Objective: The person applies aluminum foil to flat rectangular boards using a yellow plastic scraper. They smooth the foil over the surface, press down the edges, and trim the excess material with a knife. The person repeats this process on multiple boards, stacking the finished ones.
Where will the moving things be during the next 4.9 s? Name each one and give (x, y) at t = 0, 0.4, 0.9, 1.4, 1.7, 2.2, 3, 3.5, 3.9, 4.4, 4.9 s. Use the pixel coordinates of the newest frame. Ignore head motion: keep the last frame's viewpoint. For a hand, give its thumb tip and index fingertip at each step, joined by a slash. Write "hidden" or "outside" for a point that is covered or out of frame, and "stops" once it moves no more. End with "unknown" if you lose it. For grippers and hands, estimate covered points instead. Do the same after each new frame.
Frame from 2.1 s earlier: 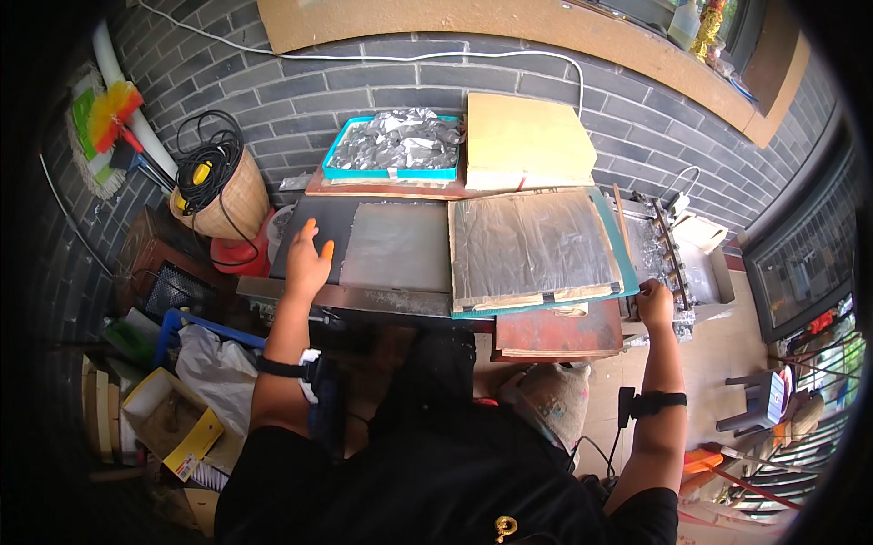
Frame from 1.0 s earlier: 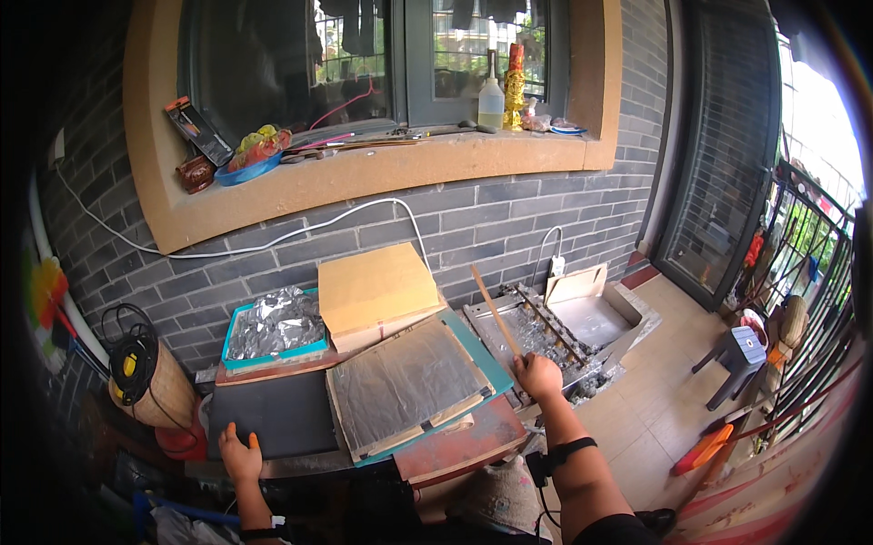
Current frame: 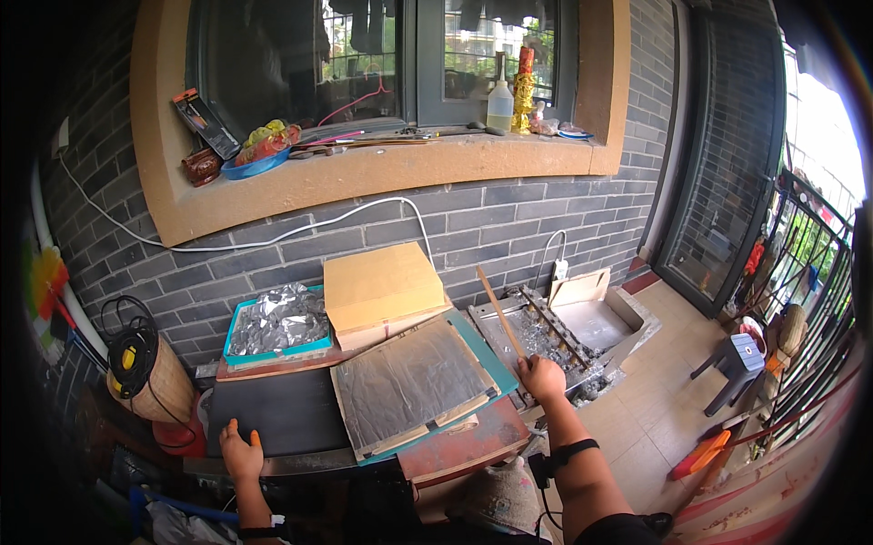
long wooden stick: (501, 315) (500, 314) (501, 312) (502, 313) (503, 313) (501, 316) (502, 306) (501, 329) (456, 389) (423, 397) (431, 393)
left hand: (251, 434)/(233, 421) (250, 435)/(232, 421) (249, 436)/(231, 421) (250, 435)/(231, 422) (250, 436)/(231, 422) (246, 434)/(228, 421) (234, 431)/(218, 416) (334, 405)/(325, 389) (338, 399)/(330, 388) (352, 370)/(339, 351) (368, 359)/(361, 336)
right hand: (520, 360)/(530, 369) (520, 360)/(530, 368) (520, 359)/(531, 369) (520, 360)/(531, 368) (520, 360)/(531, 369) (519, 360)/(528, 369) (520, 354)/(523, 363) (532, 382)/(526, 383) (519, 445)/(512, 434) (476, 446)/(468, 436) (480, 445)/(472, 434)

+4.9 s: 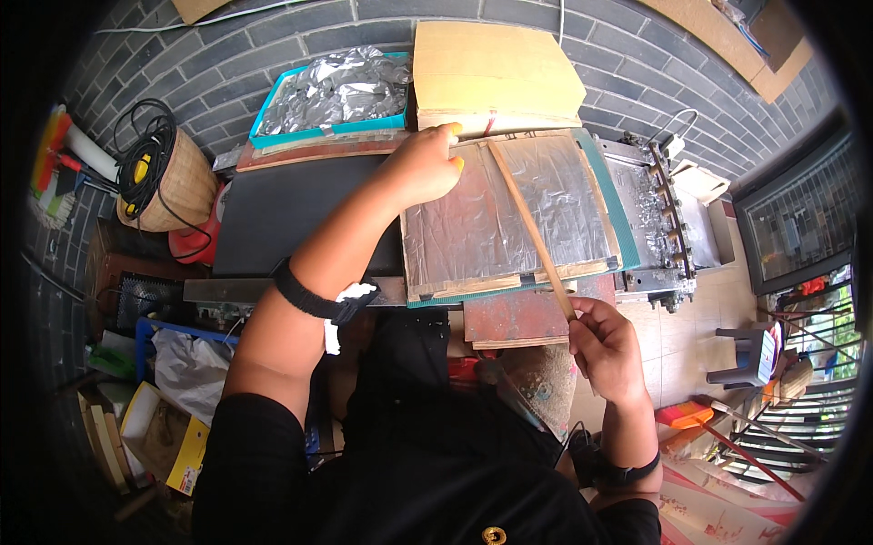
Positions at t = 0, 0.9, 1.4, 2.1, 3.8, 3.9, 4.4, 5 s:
long wooden stick: (533, 232) (539, 232) (520, 209) (519, 192) (602, 275) (588, 277) (608, 301) (620, 337)
left hand: (457, 159)/(451, 125) (470, 163)/(485, 122) (432, 147)/(442, 96) (334, 135)/(324, 106) outside (484, 85)/(508, 68) (570, 271)/(575, 226) (572, 277)/(572, 225)
right hand: (571, 327)/(565, 307) (575, 327)/(572, 306) (572, 319)/(569, 292) (572, 295)/(570, 272) (619, 388)/(619, 368) (611, 391)/(614, 370) (630, 411)/(633, 388) (649, 451)/(652, 432)

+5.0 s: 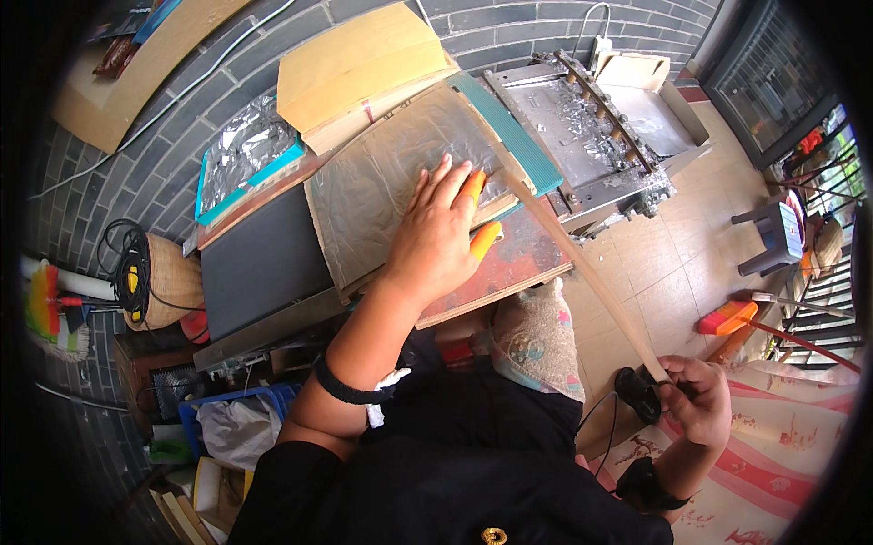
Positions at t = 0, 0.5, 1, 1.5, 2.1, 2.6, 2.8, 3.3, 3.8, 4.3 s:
long wooden stick: (585, 268) (587, 282) (582, 280) (568, 263) (577, 236) (566, 245) (579, 250) (598, 273) (581, 290) (581, 289)
silver foil sheet: (396, 177) (396, 177) (396, 177) (394, 172) (443, 162) (447, 169) (458, 161) (402, 159) (397, 165) (398, 165)
left hand: (496, 224)/(475, 172) (492, 223)/(472, 170) (495, 223)/(472, 170) (481, 190)/(465, 123) (400, 147)/(355, 100) (426, 154)/(392, 102) (464, 178)/(434, 119) (481, 195)/(462, 131) stops
right hand: (665, 389)/(660, 365) (664, 398)/(660, 373) (662, 391)/(657, 368) (660, 377)/(652, 355) (649, 359)/(646, 331) (637, 360)/(632, 333) (651, 369)/(647, 343) (667, 392)/(666, 367) (660, 399)/(656, 375) (657, 396)/(654, 374)

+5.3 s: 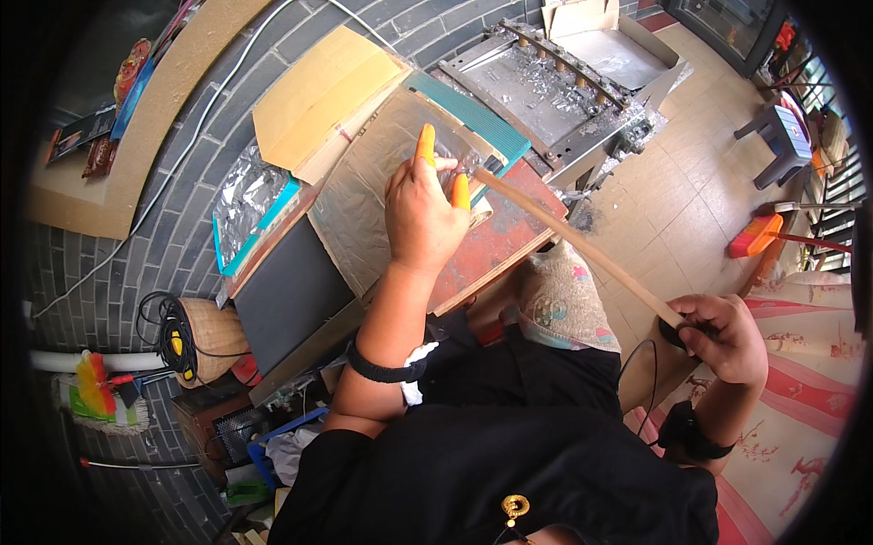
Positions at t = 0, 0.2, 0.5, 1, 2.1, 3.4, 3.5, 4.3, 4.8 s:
long wooden stick: (580, 243) (580, 243) (580, 243) (578, 242) (580, 243) (574, 225) (571, 217) (473, 170) (497, 187)
silver foil sheet: (379, 174) (379, 175) (379, 175) (379, 176) (380, 178) (449, 160) (451, 157) (422, 175) (393, 190)
left hand: (458, 180)/(427, 130) (458, 179)/(426, 129) (460, 179)/(427, 131) (463, 181)/(429, 128) (462, 181)/(430, 131) (436, 159)/(406, 124) (424, 156)/(394, 122) (394, 151)/(352, 115) (296, 116)/(291, 92)
right hand: (685, 334)/(674, 310) (686, 335)/(675, 311) (685, 334)/(674, 310) (683, 329)/(671, 308) (685, 333)/(675, 311) (679, 321)/(666, 298) (682, 319)/(671, 295) (544, 235)/(529, 218) (527, 222)/(516, 203)

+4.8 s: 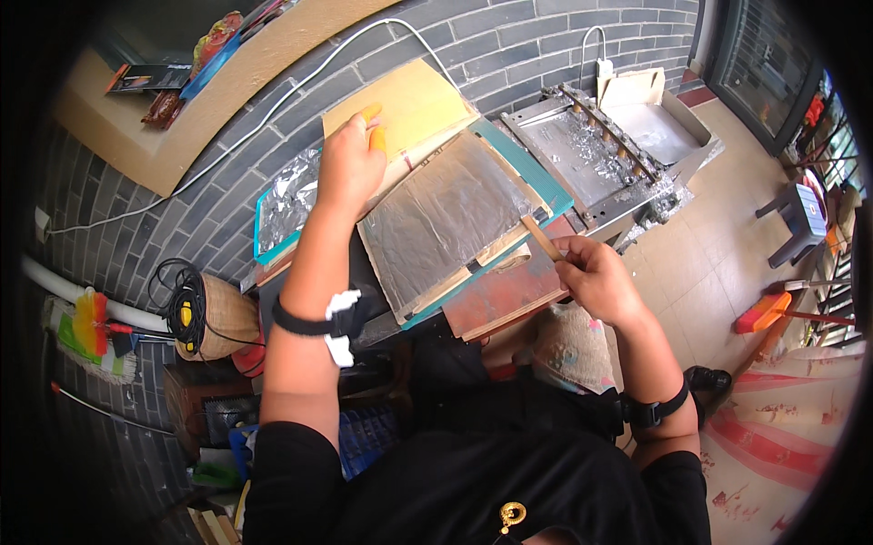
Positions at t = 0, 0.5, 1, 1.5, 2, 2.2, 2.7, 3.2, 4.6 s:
long wooden stick: (537, 234) (542, 238) (544, 237) (543, 240) (544, 240) (547, 237) (507, 287) (540, 246) (263, 175)
silver foil sheet: (447, 218) (447, 218) (447, 218) (447, 218) (439, 211) (436, 209) (430, 203) (358, 239) (315, 338)
yellow paper sheet: (402, 109) (395, 111) (397, 121) (445, 210) (444, 210) (448, 214) (422, 276) (397, 294) hidden
left hand: (374, 133)/(373, 111) (374, 144)/(367, 121) (371, 164)/(376, 142) (435, 262)/(436, 239) (441, 264)/(438, 241) (434, 202)/(438, 187) (413, 190)/(408, 185) (311, 222)/(318, 206) (313, 293)/(327, 258)
right hand: (558, 268)/(550, 251) (564, 272)/(557, 255) (565, 269)/(553, 253) (567, 273)/(556, 259) (568, 273)/(557, 259) (573, 271)/(562, 256) (600, 349)/(581, 329) (617, 327)/(604, 305) (415, 245)/(384, 238)

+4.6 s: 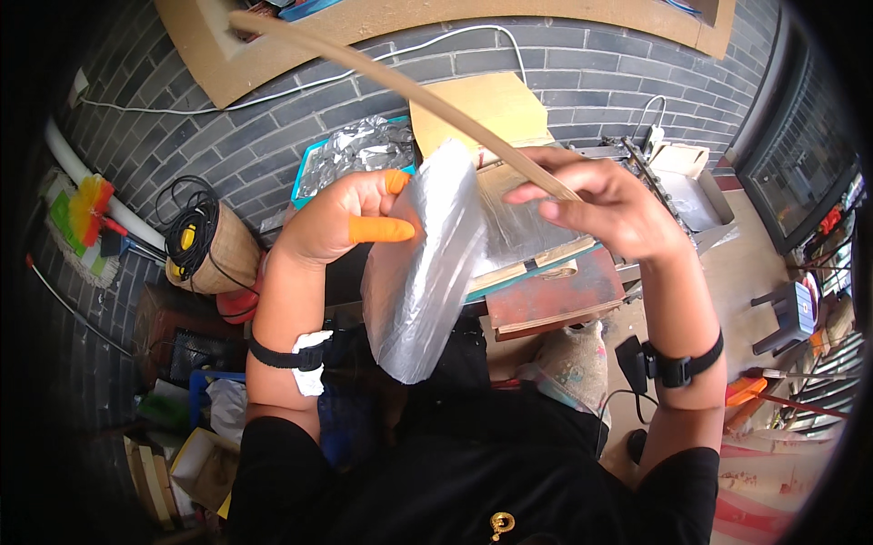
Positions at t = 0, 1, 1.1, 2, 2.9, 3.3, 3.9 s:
long wooden stick: (423, 98) (581, 35) (578, 28) (592, 112) (583, 218) (606, 271) (636, 302)
silver foil sheet: (424, 266) (536, 132) (538, 138) (492, 207) (503, 220) (517, 212) (517, 212)
left hand: (408, 231)/(429, 204) (474, 244)/(501, 251) (502, 241)/(540, 262) (443, 224)/(439, 212) (437, 232)/(410, 211) (467, 229)/(450, 194) (566, 266)/(561, 223)
right hand: (543, 212)/(514, 198) (565, 50)/(545, 50) (562, 50)/(546, 50) (588, 191)/(576, 188) (619, 306)/(611, 305) (641, 369)/(641, 347) (678, 405)/(675, 385)

